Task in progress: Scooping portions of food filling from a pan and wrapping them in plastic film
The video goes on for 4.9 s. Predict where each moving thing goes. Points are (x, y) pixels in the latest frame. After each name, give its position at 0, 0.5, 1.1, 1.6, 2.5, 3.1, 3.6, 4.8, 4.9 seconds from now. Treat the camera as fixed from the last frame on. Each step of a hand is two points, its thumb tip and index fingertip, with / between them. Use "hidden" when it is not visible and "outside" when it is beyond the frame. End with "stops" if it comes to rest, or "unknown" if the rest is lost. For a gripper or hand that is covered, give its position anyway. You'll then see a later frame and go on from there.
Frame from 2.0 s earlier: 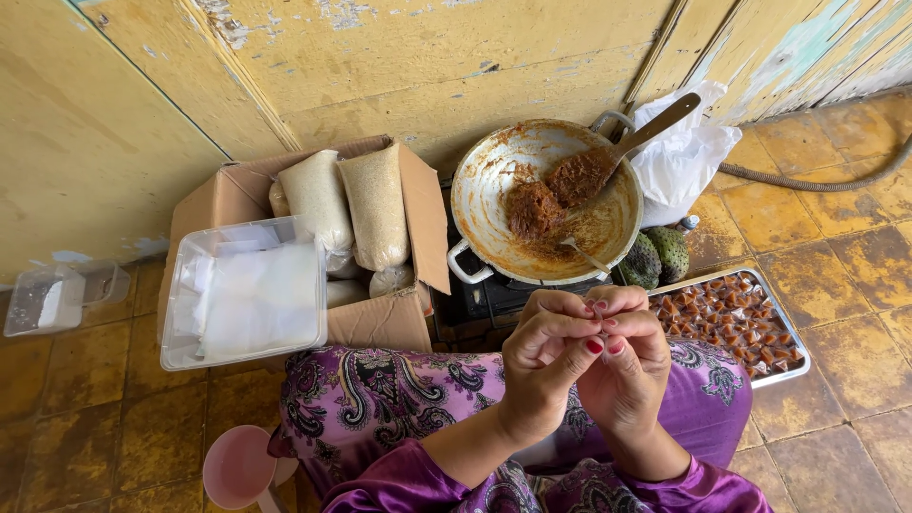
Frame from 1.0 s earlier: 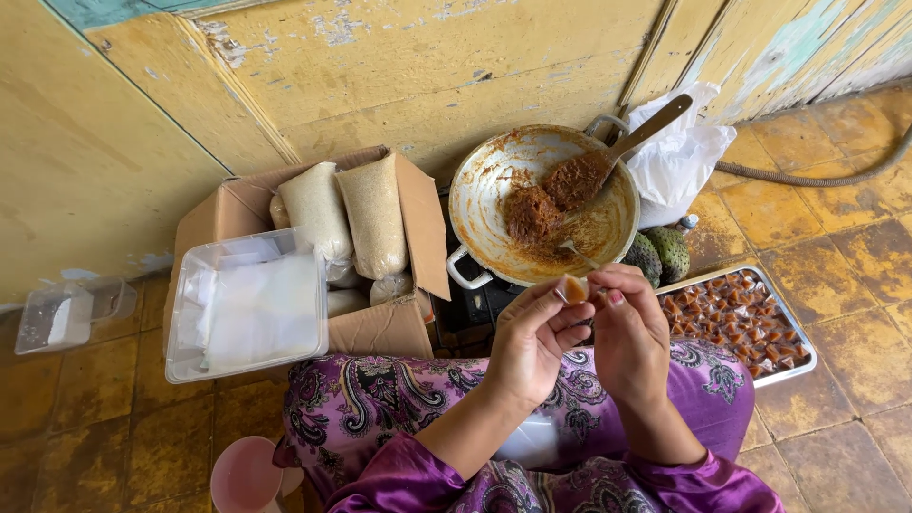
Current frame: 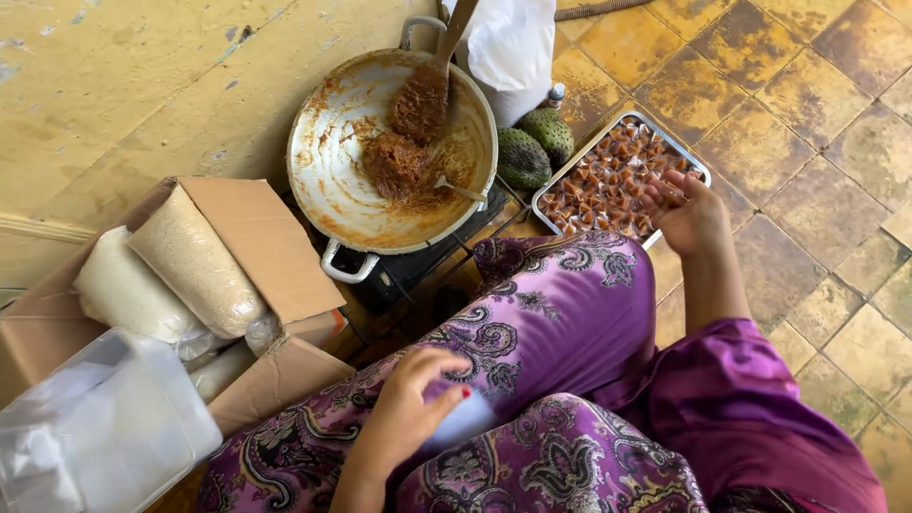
metal spoon: (456, 190) (456, 190) (442, 181) (435, 179) (383, 302) (428, 351) (487, 320) (396, 194) (395, 194)
clear plastic film wrapper for filling: hidden hidden hidden hidden (381, 373) (316, 405) (300, 342) (252, 278) (250, 279)
left hand: (464, 393)/(469, 366) (451, 408)/(439, 415) (417, 426)/(419, 433) (413, 431)/(410, 437) (356, 423)/(357, 396) (296, 416)/(302, 400) (274, 343)/(279, 322) (238, 282)/(236, 263) (238, 283)/(235, 263)
right hand: (691, 175)/(669, 174) (579, 141)/(571, 130) (459, 186)/(463, 180) (461, 177)/(474, 184) (406, 366)/(406, 349) (452, 390)/(442, 383) (518, 353)/(514, 354) (415, 191)/(405, 190) (415, 197)/(408, 196)

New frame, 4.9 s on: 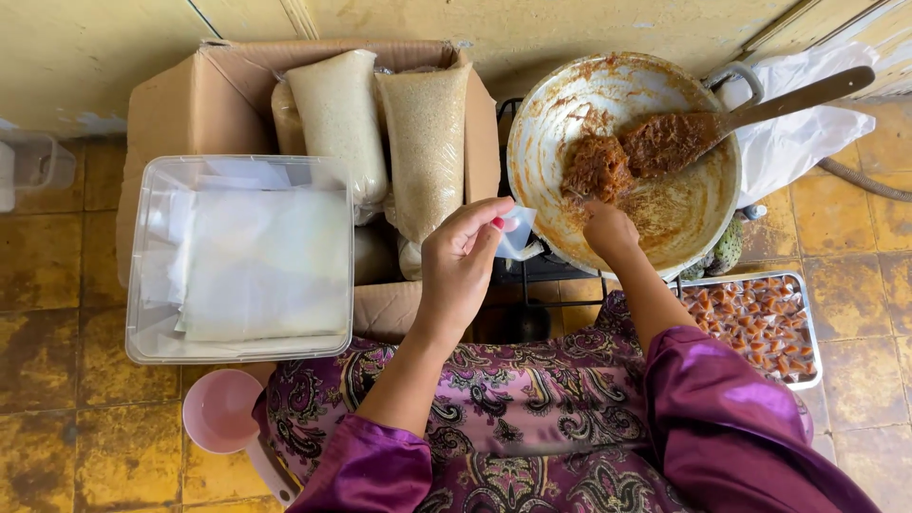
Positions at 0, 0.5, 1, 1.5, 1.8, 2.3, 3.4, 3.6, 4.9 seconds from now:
metal spoon: (581, 208) (589, 212) (592, 220) (591, 219) (597, 215) (586, 210) (585, 211) (590, 216) (591, 263)
clear plastic film wrapper for filling: (513, 231) (513, 233) (512, 235) (513, 236) (520, 239) (516, 234) (518, 238) (522, 237) (561, 242)
left hand: (499, 225)/(512, 206) (496, 227)/(511, 208) (497, 226)/(512, 208) (500, 228)/(514, 209) (504, 230)/(519, 211) (501, 227)/(516, 206) (502, 228)/(517, 211) (504, 229)/(518, 213) (555, 264)/(546, 211)
right hand: (596, 224)/(585, 216) (598, 223)/(584, 216) (606, 228)/(591, 218) (608, 233)/(595, 225) (615, 231)/(599, 224) (600, 224)/(584, 215) (607, 231)/(594, 218) (606, 234)/(594, 226) (606, 295)/(599, 267)

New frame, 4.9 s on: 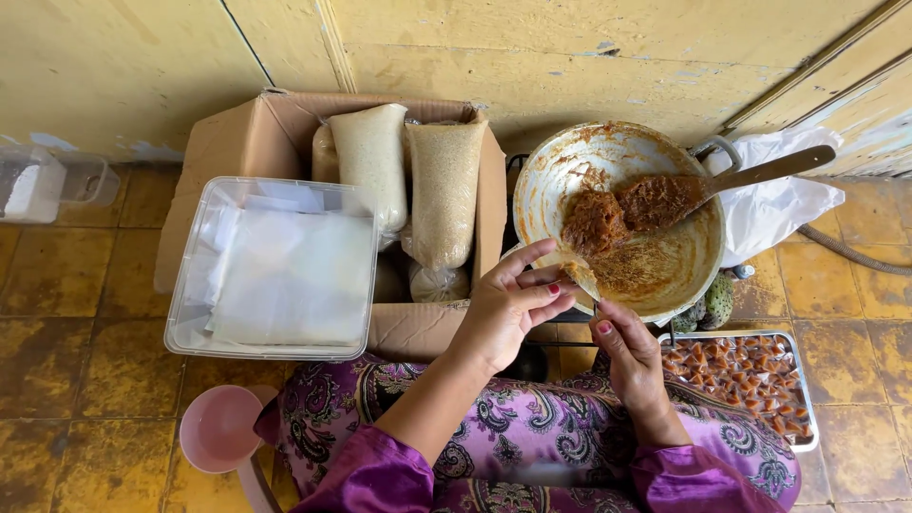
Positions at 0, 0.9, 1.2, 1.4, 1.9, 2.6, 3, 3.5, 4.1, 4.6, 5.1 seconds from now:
metal spoon: (591, 291) (592, 298) (657, 229) (654, 264) (637, 280) stops
clear plastic film wrapper for filling: (564, 271) (559, 276) (547, 272) (550, 268) (557, 267) (577, 294) (598, 293) (631, 333) (723, 410) (754, 484) outside
left hand: (559, 289)/(552, 244) (555, 285)/(544, 245) (545, 278)/(532, 241) (546, 279)/(529, 238) (542, 268)/(544, 247) (559, 282)/(568, 279) (585, 302)/(592, 273) (625, 335)/(627, 306) (724, 432)/(721, 389) (741, 498)/(752, 454) outside/(769, 484)
right hand: (605, 326)/(598, 300) (604, 326)/(601, 304) (663, 273)/(660, 254) (664, 269)/(660, 266) (622, 264)/(620, 261) (604, 299)/(586, 280) (621, 308)/(604, 271) (644, 353)/(652, 350) (748, 437)/(780, 408) outside/(712, 386) outside/(749, 397)

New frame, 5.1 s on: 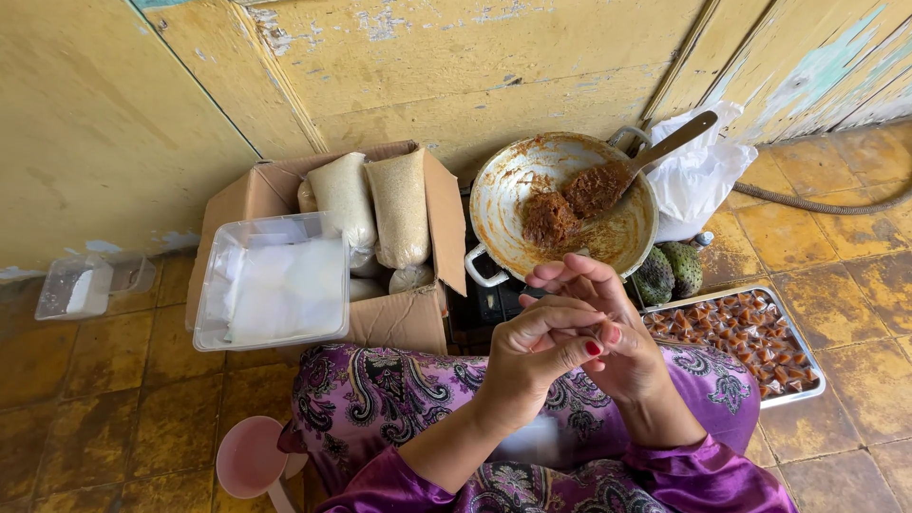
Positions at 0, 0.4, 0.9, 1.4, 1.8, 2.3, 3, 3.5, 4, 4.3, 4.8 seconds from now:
clear plastic film wrapper for filling: (594, 335) (592, 322) (587, 330) (577, 305) (582, 304) (585, 305) (593, 310) (590, 313) (602, 313) stops
left hand: (597, 346)/(599, 320) (571, 321)/(582, 295) (578, 315)/(584, 312) (564, 294)/(568, 284) (569, 295)/(572, 281) (578, 318)/(575, 299) (589, 327)/(584, 318) (573, 313)/(579, 295) (598, 329)/(595, 321) stops
right hand: (608, 332)/(570, 263) (606, 325)/(609, 320) (599, 314)/(600, 327) (589, 320)/(594, 293) (590, 311)/(593, 292) (599, 324)/(600, 304) (605, 326)/(603, 315) (612, 313)/(606, 303) (614, 329)/(612, 321) stops

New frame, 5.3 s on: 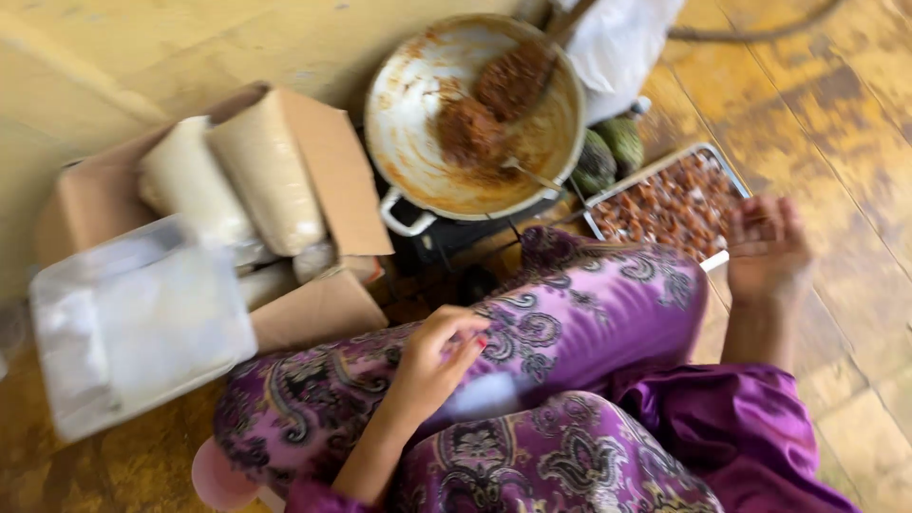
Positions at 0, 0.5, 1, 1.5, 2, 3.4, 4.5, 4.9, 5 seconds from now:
metal spoon: (527, 174) (527, 174) (527, 174) (527, 174) (527, 174) (458, 165) (467, 168) (457, 170) (459, 175)
clear plastic film wrapper for filling: hidden hidden hidden (470, 401) (450, 305) hidden hidden hidden hidden
left hand: (481, 343)/(489, 328) (488, 388)/(481, 374) (476, 386)/(481, 376) (457, 386)/(459, 382) (425, 313)/(431, 303) (421, 276)/(409, 246) (413, 272)/(403, 239) stops
right hand: (778, 216)/(777, 209) (767, 212)/(761, 218) (715, 173)/(716, 158) (479, 403)/(459, 361) (469, 318)/(462, 286) (485, 184)/(484, 183) (488, 179)/(484, 177) (484, 186)/(480, 185) (489, 185)/(489, 189)

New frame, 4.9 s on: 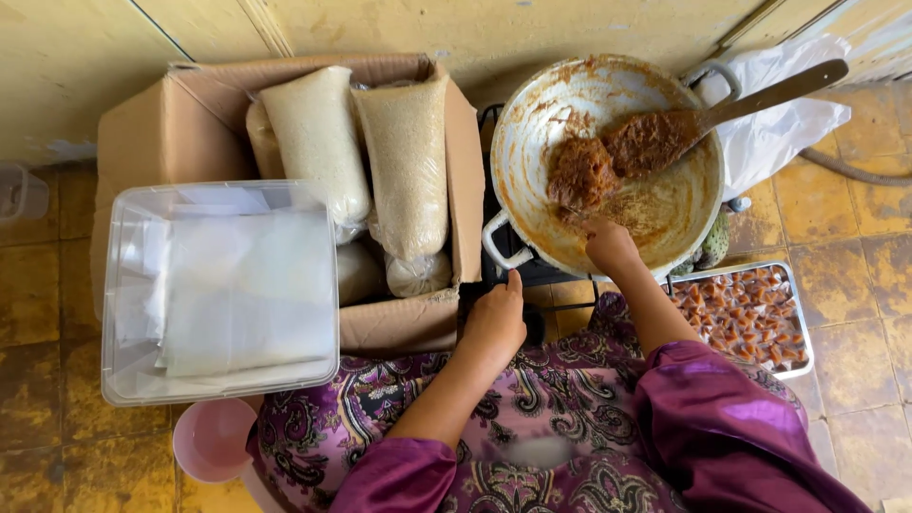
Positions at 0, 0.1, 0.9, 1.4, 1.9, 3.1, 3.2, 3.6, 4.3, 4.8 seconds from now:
metal spoon: (580, 224) (580, 230) (577, 215) (575, 217) (580, 217) (609, 269) (610, 272) (606, 282) (589, 287) (655, 210)
clear plastic film wrapper for filling: hidden hidden hidden (531, 311) hidden (560, 271) (563, 277) (565, 290) (551, 285) (536, 268)
left hand: (513, 322)/(512, 279) (512, 323)/(512, 279) (511, 314)/(518, 313) (519, 307)/(530, 293) (523, 307)/(533, 301) (549, 293)/(552, 252) (555, 303)/(556, 255) (564, 317)/(549, 257) (546, 304)/(526, 257) (535, 289)/(511, 246)
right hand: (594, 247)/(585, 241) (599, 247)/(592, 249) (592, 241)/(581, 234) (588, 238)/(578, 229) (592, 241)/(582, 233) (628, 324)/(620, 292) (625, 328)/(620, 297) (612, 332)/(609, 305) (599, 326)/(599, 302) (668, 233)/(661, 226)

